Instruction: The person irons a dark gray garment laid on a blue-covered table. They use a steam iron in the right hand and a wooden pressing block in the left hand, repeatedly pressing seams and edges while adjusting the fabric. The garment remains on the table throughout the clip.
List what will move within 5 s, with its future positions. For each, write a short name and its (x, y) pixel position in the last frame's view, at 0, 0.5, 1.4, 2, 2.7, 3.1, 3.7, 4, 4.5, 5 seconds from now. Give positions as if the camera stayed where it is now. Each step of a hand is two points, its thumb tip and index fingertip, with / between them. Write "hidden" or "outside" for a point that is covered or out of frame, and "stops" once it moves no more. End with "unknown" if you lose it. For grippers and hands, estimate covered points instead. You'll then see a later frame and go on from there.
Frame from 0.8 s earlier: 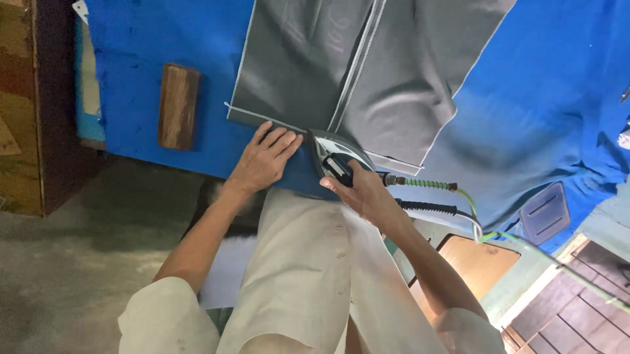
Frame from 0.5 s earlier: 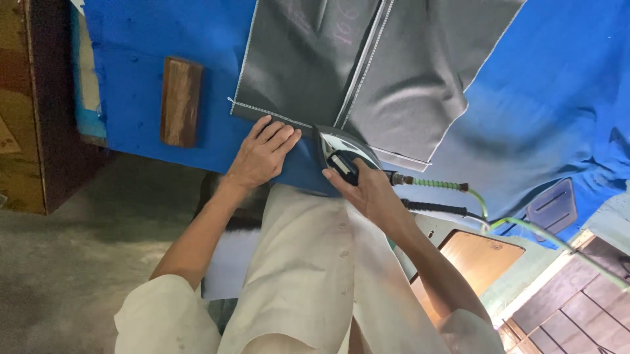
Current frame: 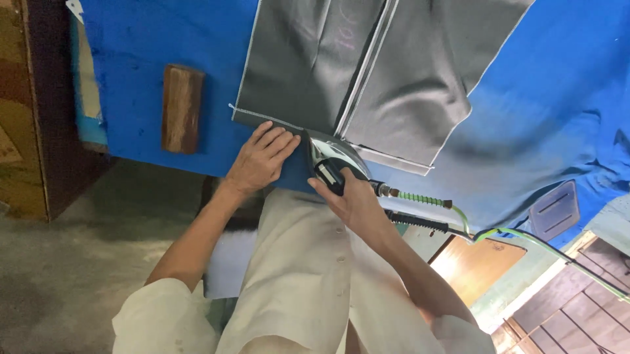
steam iron with black handle: (337, 165) (328, 166) (318, 164) (307, 161) (302, 160) (295, 155) (289, 155) (282, 153) (272, 146) (264, 147)
left hand: (283, 147)/(300, 138) (274, 139)/(291, 127) (262, 138)/(277, 125) (254, 136)/(267, 124) (243, 135)/(260, 122) (234, 130)/(253, 118) (228, 126)/(246, 117) (225, 125)/(242, 116) (211, 128)/(221, 112) (220, 98)/(191, 66)
right hand: (311, 190)/(339, 181) (310, 187)/(334, 179) (310, 183)/(328, 176) (285, 188)/(309, 189) (274, 184)/(301, 191) (275, 182)/(298, 183) (268, 181)/(295, 184) (257, 178)/(288, 181) (240, 170)/(276, 171) (224, 167)/(260, 169)

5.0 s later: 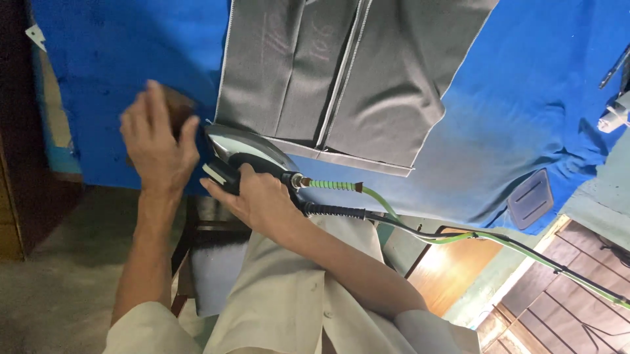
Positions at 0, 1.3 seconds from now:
steam iron with black handle: (246, 162) (332, 173)
wooden pressing block: (165, 120) (213, 131)
left hand: (196, 117)/(162, 87) (284, 152)/(293, 147)
right hand: (206, 187)/(243, 184) (308, 198)/(333, 186)

